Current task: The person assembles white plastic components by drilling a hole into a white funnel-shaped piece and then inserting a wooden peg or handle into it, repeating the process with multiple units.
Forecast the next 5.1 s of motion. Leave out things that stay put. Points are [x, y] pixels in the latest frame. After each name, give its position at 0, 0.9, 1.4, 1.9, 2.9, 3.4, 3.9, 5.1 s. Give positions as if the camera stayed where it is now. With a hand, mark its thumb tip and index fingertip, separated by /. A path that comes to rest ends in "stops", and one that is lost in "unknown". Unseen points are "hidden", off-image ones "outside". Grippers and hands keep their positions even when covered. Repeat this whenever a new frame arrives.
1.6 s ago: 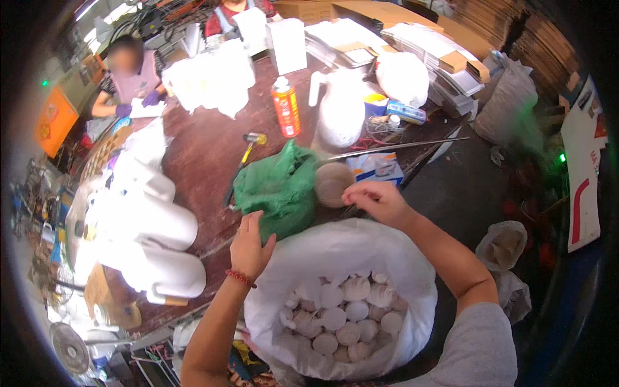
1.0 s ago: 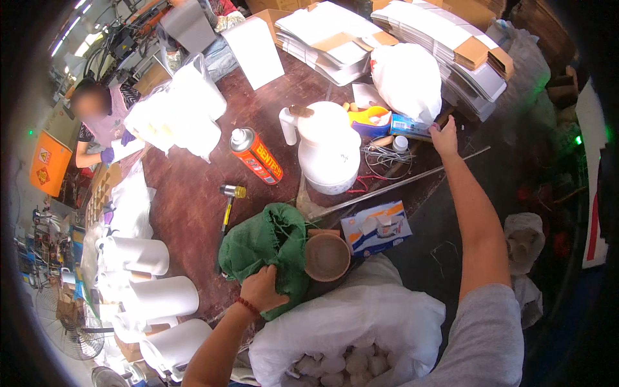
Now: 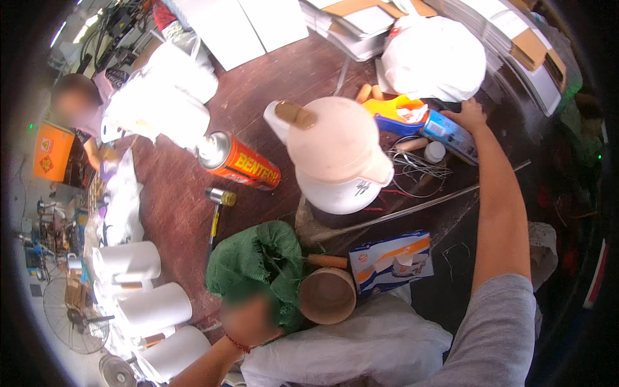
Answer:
black smartphone: [449, 104] [468, 117] [398, 317] outside outside outside outside [419, 151]
left hand: [279, 330]/[268, 310] [283, 322]/[276, 304] [289, 321]/[279, 301] outside outside outside outside/[287, 382] [282, 286]/[263, 263]
right hand: [441, 116]/[462, 103] [477, 136]/[493, 109] [485, 281]/[495, 225] outside outside outside outside/[390, 338] [408, 184]/[442, 136]

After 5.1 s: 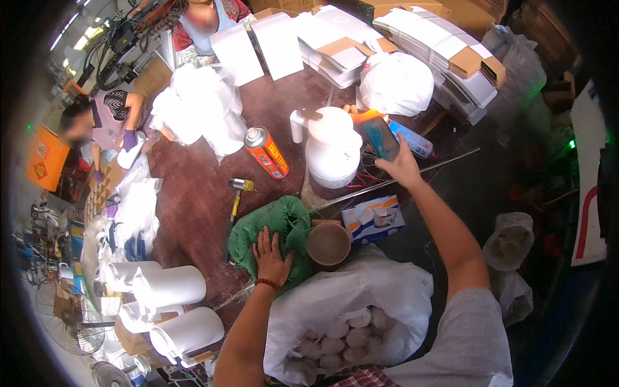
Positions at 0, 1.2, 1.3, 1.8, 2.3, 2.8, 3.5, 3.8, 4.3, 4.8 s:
left hand: [291, 254]/[275, 234] [267, 306]/[247, 285] [266, 351]/[254, 331] outside outside outside outside outside outside outside
right hand: [377, 163]/[398, 132] [353, 372]/[345, 362] outside outside outside outside/[304, 380] [308, 386]/[306, 380] [324, 378]/[321, 375] [331, 375]/[328, 371] outside

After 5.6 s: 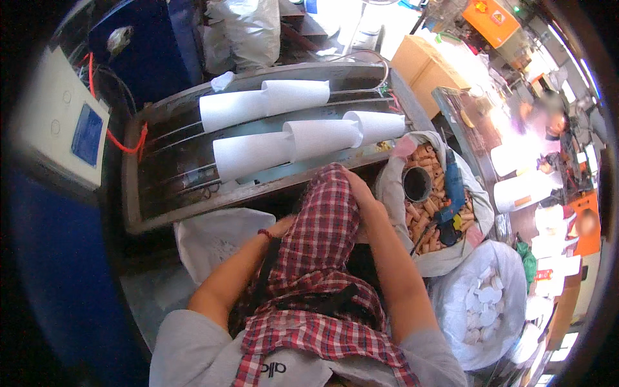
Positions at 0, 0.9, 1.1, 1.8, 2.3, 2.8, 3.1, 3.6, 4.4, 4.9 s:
white plastic jug: hidden [169, 292] [169, 292] [162, 294] [167, 258] [231, 261] [233, 265] [168, 177] [182, 175] [182, 175]
left hand: [300, 217]/[298, 211] [183, 282]/[168, 276] [204, 285]/[198, 270] [153, 283]/[155, 287] [136, 279]/[145, 273] [198, 253]/[207, 254] [196, 256]/[209, 253] [120, 194]/[129, 196] [170, 129]/[162, 131] [328, 107]/[327, 103]
right hand: [346, 167]/[338, 175] [351, 215]/[350, 202] [360, 223]/[364, 206] [312, 232]/[306, 218] [266, 282]/[248, 265] [259, 288]/[237, 262] [252, 292]/[227, 271] [354, 227]/[359, 208] [345, 220]/[344, 208] [308, 226]/[301, 210]

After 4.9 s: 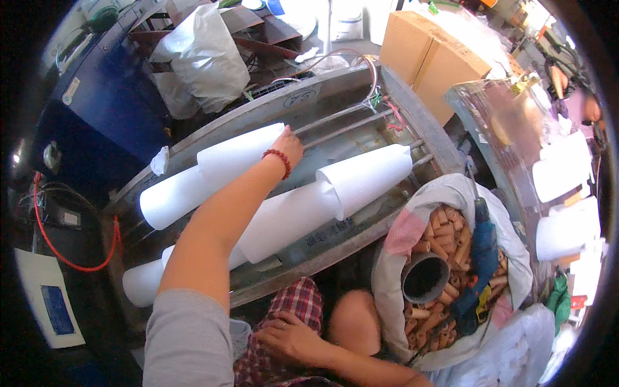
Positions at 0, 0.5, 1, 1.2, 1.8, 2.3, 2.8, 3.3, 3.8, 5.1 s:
white plastic jug: [240, 153] [202, 154] [158, 163] [158, 163] [172, 215] [201, 251] [202, 282] [203, 266] [209, 277] [284, 352]
yellow and black glove: [475, 312] [475, 312] [475, 312] [475, 312] [473, 295] [186, 301] [165, 297] [183, 307] [347, 338] [475, 327]
left hand: [293, 154]/[292, 147] [244, 172]/[235, 153] [148, 147]/[130, 144] [124, 168]/[112, 165] [132, 253]/[132, 240] [166, 296]/[154, 273] [188, 320]/[170, 313] [144, 311]/[152, 289] [151, 328]/[167, 307] [230, 356]/[218, 338]
right hand: [269, 348]/[258, 334] [269, 365]/[259, 348] [244, 385]/[242, 378] outside [481, 293]/[489, 283] [176, 309]/[161, 291] [132, 282]/[140, 271] [180, 338]/[158, 318] [355, 342]/[360, 333] [443, 300]/[447, 292]

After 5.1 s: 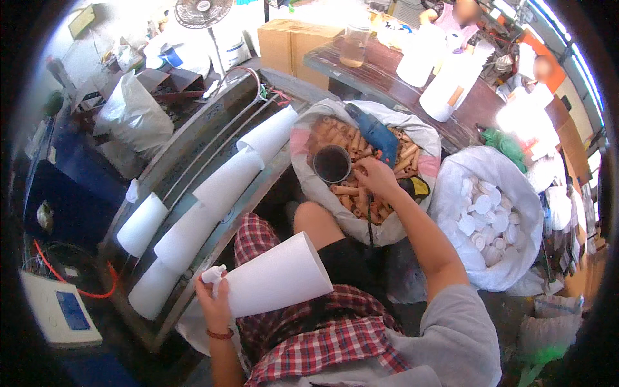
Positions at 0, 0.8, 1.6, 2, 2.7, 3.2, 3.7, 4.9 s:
white plastic jug: [271, 277] [273, 285] [277, 290] stops
wooden handle: [360, 171] [325, 188] [276, 250] [252, 280] hidden hidden [253, 281] [251, 274]
left hand: [224, 281]/[211, 270] [239, 281]/[221, 271] [254, 284]/[224, 268] [266, 298]/[228, 278] [265, 297]/[230, 277] [268, 297]/[231, 277] [273, 302]/[234, 281] [273, 298]/[235, 275]
right hand: [358, 173]/[359, 168] [321, 198]/[320, 183] [254, 268]/[248, 262] [251, 293]/[258, 279] [255, 281]/[259, 268] [251, 288]/[254, 271] [247, 298]/[259, 293] [252, 291]/[257, 271]

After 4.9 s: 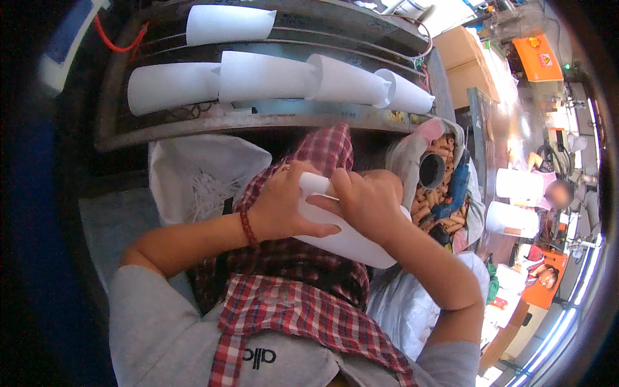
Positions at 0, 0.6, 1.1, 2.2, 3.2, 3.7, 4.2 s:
white plastic jug: [346, 232] [347, 235] [239, 153] [313, 194] [405, 109] [415, 108] [418, 113]
wooden handle: [335, 189] [337, 195] [166, 130] [303, 143] [362, 140] [380, 152] [385, 166]
round white lid: hidden hidden hidden [421, 314] [443, 294] [477, 280] [483, 184]
left hand: [329, 229]/[316, 172] [323, 228]/[314, 175] [168, 157]/[164, 137] [311, 157]/[298, 153] [374, 123]/[380, 126] [388, 137]/[393, 133] [399, 145]/[396, 129]
right hand: [316, 204]/[342, 192] [321, 208]/[327, 194] [319, 196]/[319, 183] [416, 314]/[424, 316] [435, 297]/[448, 297] [467, 283]/[485, 279] [467, 199]/[499, 168]

